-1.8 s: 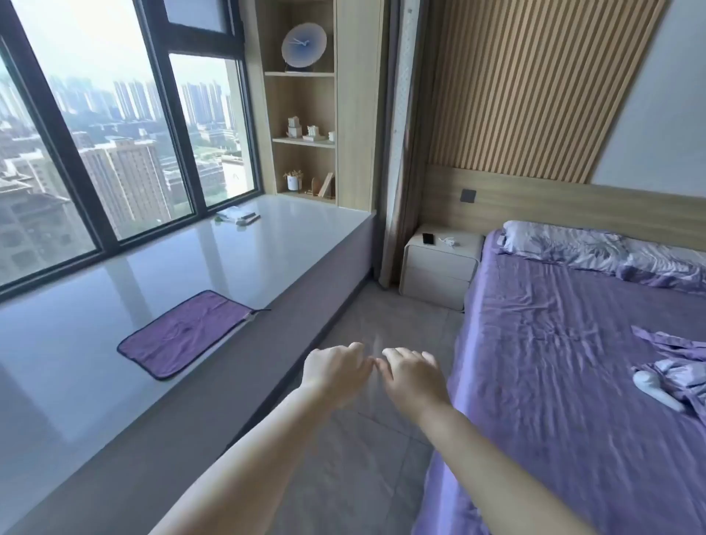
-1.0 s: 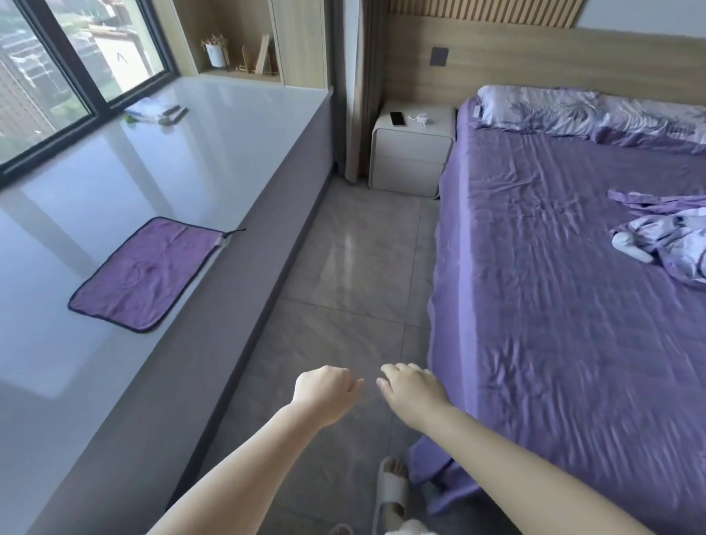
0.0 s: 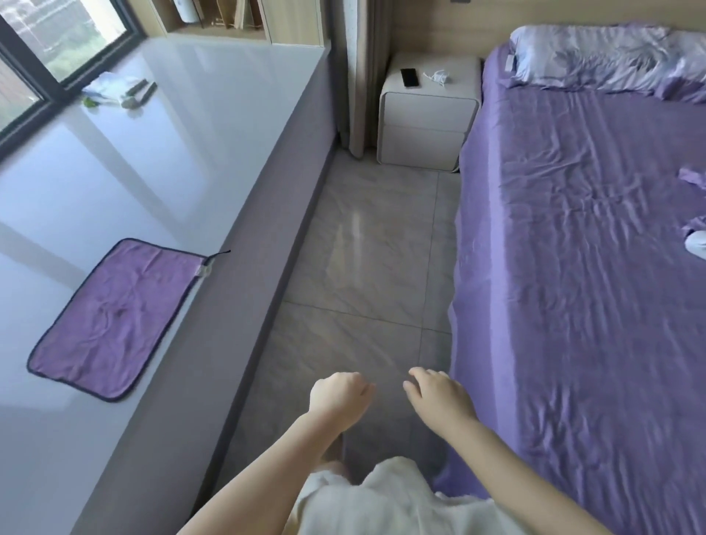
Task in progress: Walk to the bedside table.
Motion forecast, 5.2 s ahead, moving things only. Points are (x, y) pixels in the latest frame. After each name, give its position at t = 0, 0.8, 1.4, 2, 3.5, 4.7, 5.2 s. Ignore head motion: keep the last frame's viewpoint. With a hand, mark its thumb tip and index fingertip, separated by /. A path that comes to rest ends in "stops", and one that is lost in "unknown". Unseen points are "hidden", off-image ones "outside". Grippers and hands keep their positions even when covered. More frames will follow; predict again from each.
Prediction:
left hand: (368, 382)/(357, 399) (349, 258)/(345, 270) (396, 188)/(391, 200) (400, 123)/(394, 135) (429, 57)/(426, 67) (449, 36)/(446, 46) (442, 59)/(437, 64)
right hand: (407, 380)/(411, 371) (389, 258)/(395, 260) (429, 194)/(431, 196) (433, 119)/(437, 124) (456, 60)/(458, 67) (463, 35)/(466, 40) (452, 61)/(452, 64)

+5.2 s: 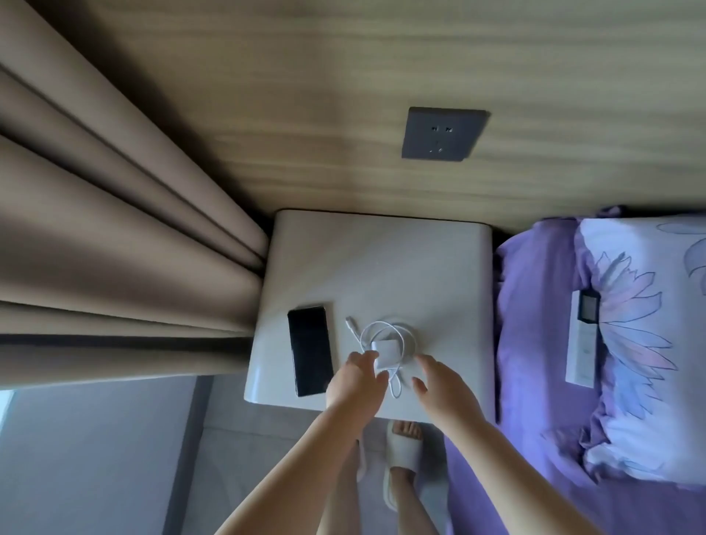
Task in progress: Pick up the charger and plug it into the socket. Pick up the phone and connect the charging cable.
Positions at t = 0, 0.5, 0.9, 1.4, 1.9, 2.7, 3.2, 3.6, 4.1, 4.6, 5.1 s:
white charger plug: (386, 352) (389, 350) (393, 354) (400, 332) (442, 255) (439, 163) (439, 156) stops
white charging cable: (381, 333) (379, 331) (370, 330) (375, 327) (401, 311) (392, 316) (396, 307) (395, 300) (394, 301) (396, 355) (432, 365)
left hand: (383, 365)/(375, 346) (393, 361)/(388, 331) (374, 356)/(381, 338) (378, 320)/(381, 327) (365, 300)/(373, 310) (368, 299)/(370, 282) (374, 286)/(376, 267) (375, 280)/(379, 261) (367, 265)/(376, 265) (357, 328)/(363, 329) (374, 370)/(381, 361)
right hand: (413, 372)/(415, 355) (402, 359)/(399, 344) (400, 361)/(400, 346) (401, 344)/(413, 321) (444, 268)/(449, 241) (426, 172)/(455, 153) (426, 166)/(457, 146) (421, 176)/(456, 153) (420, 158)/(455, 143) (417, 332)/(420, 327) (482, 364)/(479, 334)

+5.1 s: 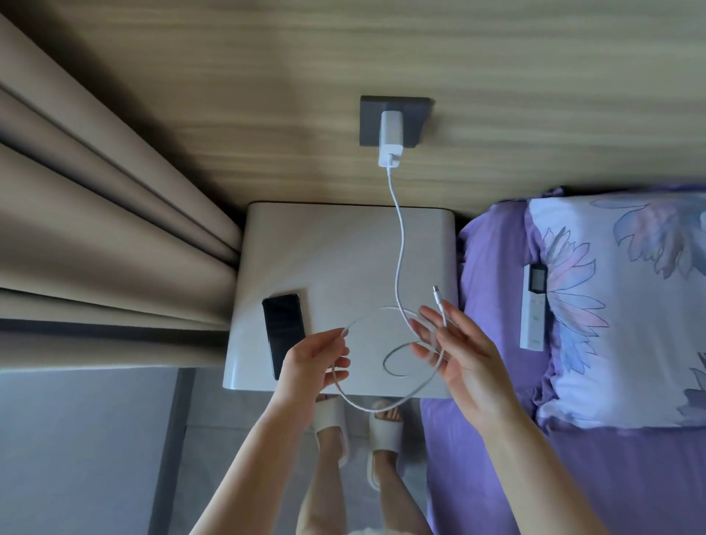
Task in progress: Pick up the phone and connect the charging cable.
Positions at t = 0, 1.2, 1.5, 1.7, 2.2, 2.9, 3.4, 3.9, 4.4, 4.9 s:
white charging cable: (395, 336) (443, 321) (393, 340) (386, 328) (344, 353) (295, 390) (353, 370) (343, 364) (354, 398) (325, 507)
black smartphone: (284, 331) (284, 331) (284, 331) (284, 331) (284, 331) (284, 331) (284, 331) (290, 331) (294, 378) (278, 398)
left hand: (341, 343)/(348, 334) (424, 284)/(422, 286) (354, 283)/(356, 284) (332, 279)/(335, 281) (344, 361)/(355, 361) (269, 443)/(275, 433) (290, 364)/(268, 355) (299, 357)/(277, 358) (295, 402)/(302, 401) (268, 441)/(292, 424)
right hand: (437, 329)/(433, 302) (419, 337)/(416, 336) (432, 335)/(437, 337) (429, 337)/(428, 332) (355, 404)/(350, 396) (412, 395)/(396, 393) (362, 429)/(349, 409) (353, 436)/(346, 439) (341, 447)/(328, 421) outside/(304, 530)

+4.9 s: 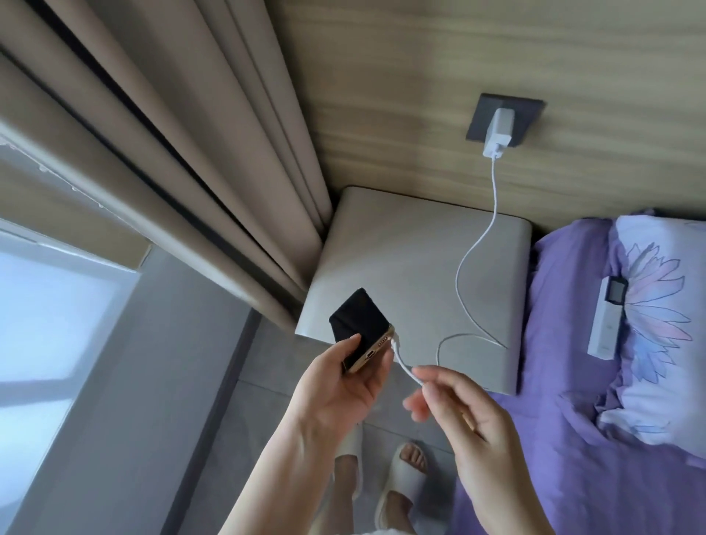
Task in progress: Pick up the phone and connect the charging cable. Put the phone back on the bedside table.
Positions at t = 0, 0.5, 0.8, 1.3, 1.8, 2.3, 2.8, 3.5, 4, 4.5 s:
white charging cable: (466, 312) (434, 320) (433, 320) (416, 326) (410, 329) (423, 307) (434, 286) stops
black smartphone: (362, 329) (367, 319) (368, 318) (363, 318) (365, 312) (384, 306) (395, 307) (457, 144) hidden hidden
left hand: (368, 339)/(384, 336) (375, 329)/(396, 323) (377, 326)/(397, 318) (375, 331)/(393, 326) (373, 340)/(375, 327) (387, 335)/(389, 327) (395, 340)/(396, 314) (415, 145)/(467, 129) unknown
right hand: (427, 391)/(408, 382) (404, 376)/(393, 369) (412, 361)/(403, 393) (395, 359)/(386, 398) (394, 374)/(377, 411) (399, 370)/(380, 388) (429, 312)/(403, 302) (503, 170)/(475, 147) unknown

